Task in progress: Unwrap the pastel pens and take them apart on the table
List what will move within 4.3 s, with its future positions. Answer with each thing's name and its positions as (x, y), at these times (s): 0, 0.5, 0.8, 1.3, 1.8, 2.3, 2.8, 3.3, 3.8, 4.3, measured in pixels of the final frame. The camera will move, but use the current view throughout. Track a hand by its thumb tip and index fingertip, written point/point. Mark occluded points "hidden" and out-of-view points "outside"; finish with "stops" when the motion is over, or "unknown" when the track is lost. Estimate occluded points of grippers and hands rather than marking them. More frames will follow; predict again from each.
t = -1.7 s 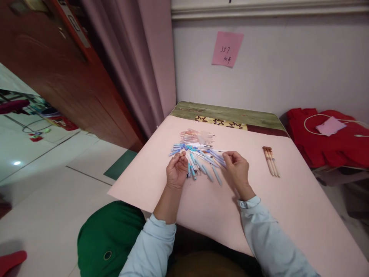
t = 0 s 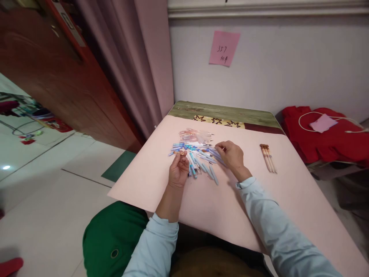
cream pen barrel: hidden hidden hidden hidden (233, 147) (231, 153) (229, 150) (216, 150) (213, 151) (212, 154)
short cream and brown pen piece: (183, 153) (183, 153) (183, 154) (183, 154) (184, 153) (184, 154) (189, 154) (190, 156) (196, 158) (184, 152)
left hand: (179, 155)/(181, 153) (180, 154)/(181, 152) (179, 155)/(180, 153) (181, 154)/(182, 152) (181, 154)/(182, 152) (182, 154)/(183, 152) (186, 156)/(187, 155) (194, 159)/(196, 159) (201, 162)/(202, 161) (186, 154)/(186, 151)
right hand: (218, 148)/(217, 149) (225, 166)/(225, 167) (223, 166)/(225, 167) (227, 162)/(227, 160) (232, 152)/(230, 150) (232, 154)/(231, 154) (224, 154)/(224, 157) (212, 154)/(211, 157) (208, 153)/(204, 154) (209, 157)/(207, 156)

